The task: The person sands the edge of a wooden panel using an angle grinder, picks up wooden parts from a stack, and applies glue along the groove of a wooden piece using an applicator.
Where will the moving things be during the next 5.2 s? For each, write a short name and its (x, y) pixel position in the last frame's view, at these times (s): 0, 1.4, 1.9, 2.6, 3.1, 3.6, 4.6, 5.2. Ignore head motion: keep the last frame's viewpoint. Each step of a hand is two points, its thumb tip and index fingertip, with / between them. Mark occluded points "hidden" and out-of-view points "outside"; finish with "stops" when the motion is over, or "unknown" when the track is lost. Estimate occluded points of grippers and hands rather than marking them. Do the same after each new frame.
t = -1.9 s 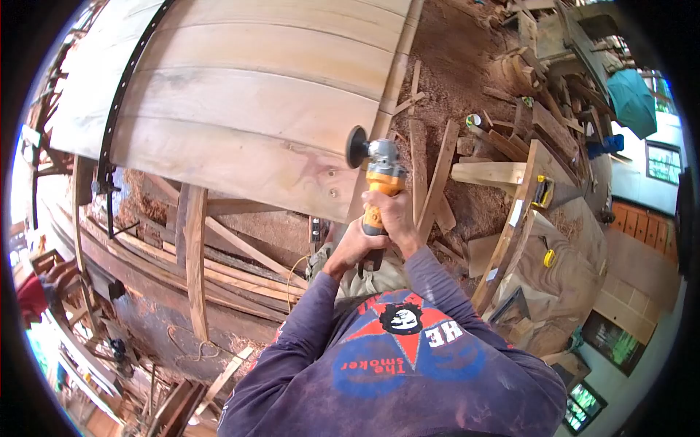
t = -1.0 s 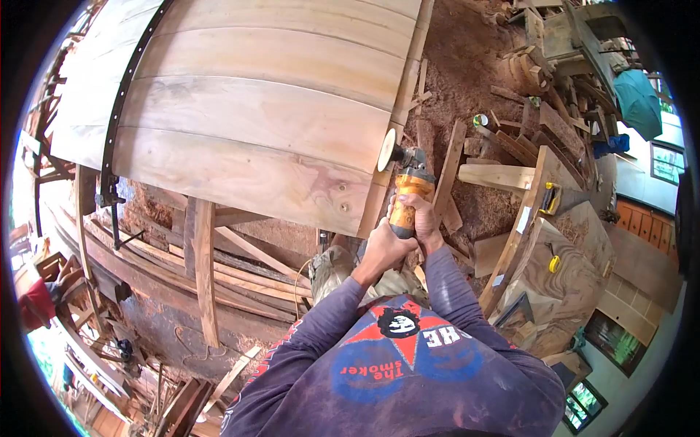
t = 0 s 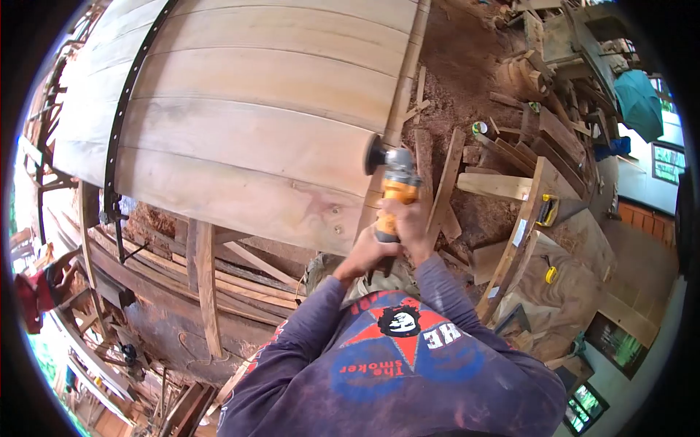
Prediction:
orange angle grinder: (398, 189) (412, 180) (425, 194) (435, 213) (431, 212) (435, 226) (350, 207) (258, 191)
left hand: (403, 247)/(400, 234) (410, 248)/(409, 229) (419, 267)/(419, 246) (420, 275)/(421, 256) (420, 280)/(421, 261) (416, 288)/(413, 282) (374, 271)/(367, 259) (291, 237)/(280, 238)
right hand: (383, 202)/(385, 197) (399, 204)/(400, 189) (404, 214)/(403, 204) (417, 234)/(416, 218) (406, 230)/(406, 217) (421, 252)/(431, 227) (374, 281)/(358, 243) (393, 272)/(394, 253)

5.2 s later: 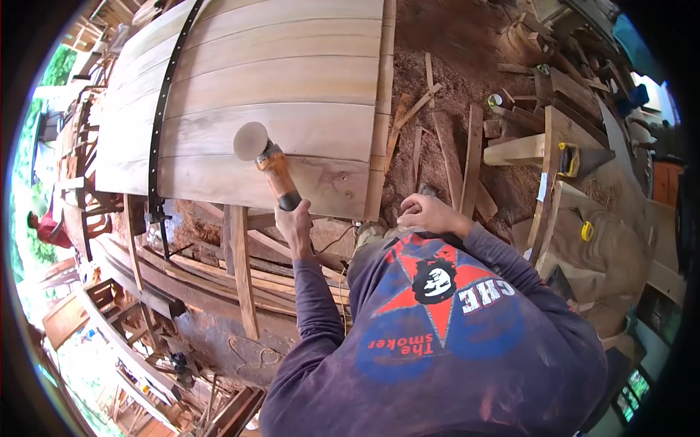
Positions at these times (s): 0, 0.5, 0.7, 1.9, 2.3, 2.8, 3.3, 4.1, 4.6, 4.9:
orange angle grinder: (272, 166) (268, 152) (272, 151) (278, 149) (268, 153) (386, 160) (436, 144) (404, 129) (385, 126) (403, 120)
left hand: (304, 201)/(296, 206) (299, 187)/(286, 184) (305, 191)/(280, 188) (308, 193)/(295, 195) (302, 190)/(272, 189) (398, 226)/(395, 212) (415, 230)/(412, 185) (420, 176)/(395, 171) (401, 172)/(395, 161) (415, 168)/(399, 156)
right hand: (400, 223)/(403, 209) (416, 232)/(423, 220) (434, 221)/(440, 209) (487, 204)/(489, 201) (381, 216)/(385, 205) (400, 153)/(371, 154) (444, 149)/(423, 141) (406, 133)/(391, 134) (376, 131)/(373, 130) (399, 126)/(388, 126)

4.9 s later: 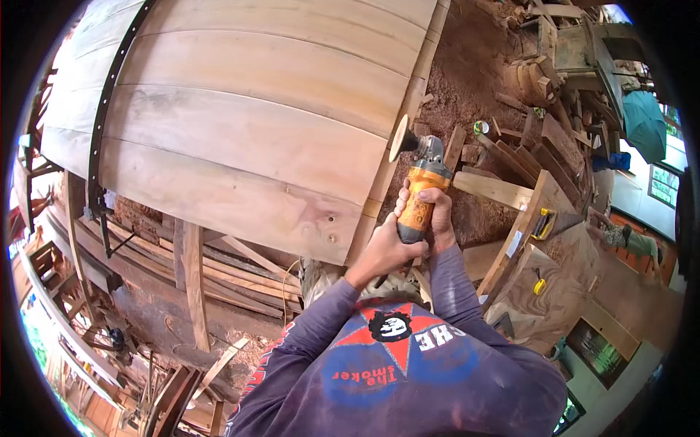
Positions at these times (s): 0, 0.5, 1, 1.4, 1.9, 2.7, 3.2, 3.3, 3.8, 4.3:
orange angle grinder: (425, 181) (424, 172) (412, 169) (434, 161) (431, 151) (441, 138) (431, 132) (423, 131) (445, 121) (426, 108)
left hand: (425, 246)/(403, 214) (424, 232)/(399, 212) (419, 235)/(413, 214) (435, 215)/(407, 200) (432, 207)/(404, 193) (445, 194)/(415, 181) (436, 189)/(418, 170) (437, 194)/(429, 173) (447, 176)/(418, 163) (434, 168)/(425, 154)
right hand: (423, 194)/(405, 181) (426, 180)/(406, 171) (404, 183)/(398, 167) (439, 168)/(418, 159) (433, 158)/(413, 150) (444, 145)/(425, 138) (425, 138)/(414, 133) (417, 138)/(409, 133) (449, 126)/(427, 119) (417, 111)/(410, 109)

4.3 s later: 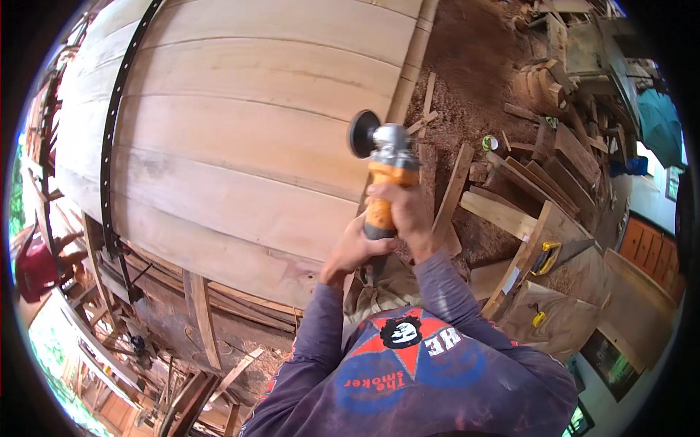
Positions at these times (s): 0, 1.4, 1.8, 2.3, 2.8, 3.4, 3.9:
orange angle grinder: (390, 176) (415, 217) (383, 286) (372, 287) (377, 282) (369, 277) (378, 296)
left hand: (396, 244)/(393, 222) (412, 277)/(388, 249) (380, 333)/(362, 311) (369, 331)/(352, 313) (371, 330)/(357, 306) (368, 322)/(357, 299) (375, 340)/(357, 315)
right hand: (376, 187)/(373, 179) (407, 236)/(393, 217) (375, 299)/(367, 285) (363, 301)/(355, 286) (365, 299)/(359, 281) (355, 293)/(354, 274) (369, 312)/(361, 293)

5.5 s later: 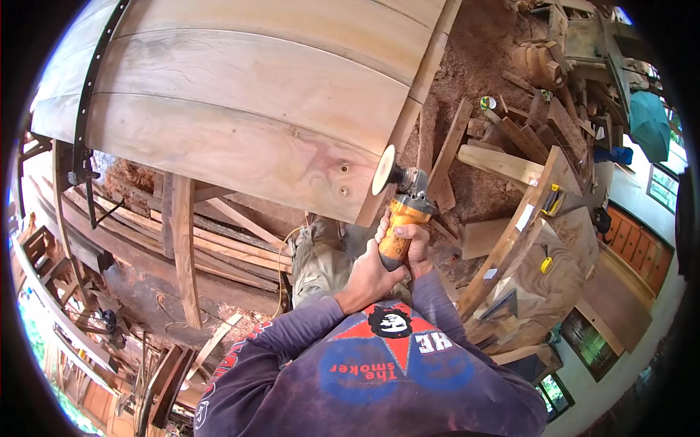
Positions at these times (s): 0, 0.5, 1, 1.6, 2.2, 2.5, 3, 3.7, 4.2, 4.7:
orange angle grinder: (408, 214) (406, 233) (394, 243) (401, 249) (398, 235) (378, 237) (404, 229) (410, 229) (408, 220) (387, 224)
left hand: (404, 268)/(379, 250) (399, 285)/(379, 259) (389, 293)/(366, 273) (392, 300)/(373, 273) (391, 286)/(368, 266) (387, 291)/(381, 264) (394, 282)/(374, 263) (399, 283)/(378, 258) (401, 274)/(377, 254) (395, 282)/(391, 254)
right hand: (400, 230)/(386, 214) (394, 251)/(385, 229) (390, 259)/(375, 239) (389, 268)/(381, 248) (391, 250)/(379, 231) (365, 255)/(368, 235) (401, 245)/(385, 225) (400, 246)/(389, 226) (403, 236)/(390, 217) (372, 240)/(373, 229)

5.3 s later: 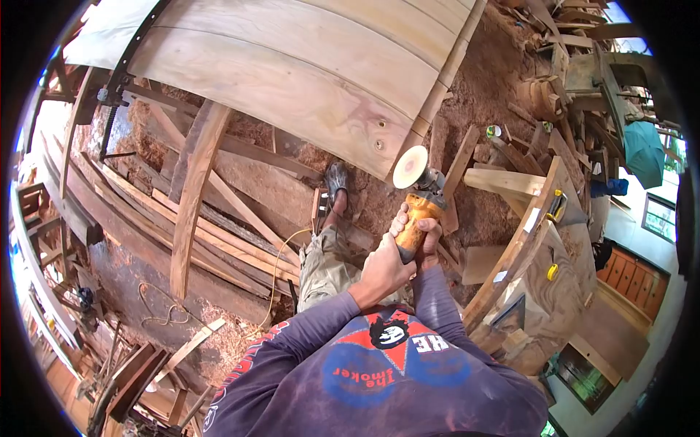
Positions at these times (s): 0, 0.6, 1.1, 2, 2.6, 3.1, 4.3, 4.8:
orange angle grinder: (422, 209) (412, 206) (417, 216) (415, 226) (407, 225) (420, 224) (425, 210) (420, 203)
left hand: (412, 265)/(389, 243) (403, 262)/(385, 239) (404, 274)/(384, 252) (404, 281)/(383, 253) (397, 278)/(374, 255) (407, 278)/(384, 255) (415, 267)/(390, 245) (413, 260)/(387, 240)
right hand: (422, 223)/(405, 207) (403, 218)/(396, 204) (415, 233)/(399, 216) (405, 240)/(396, 223) (401, 238)/(389, 221) (412, 238)/(401, 220) (420, 222)/(407, 207) (417, 215)/(403, 201)

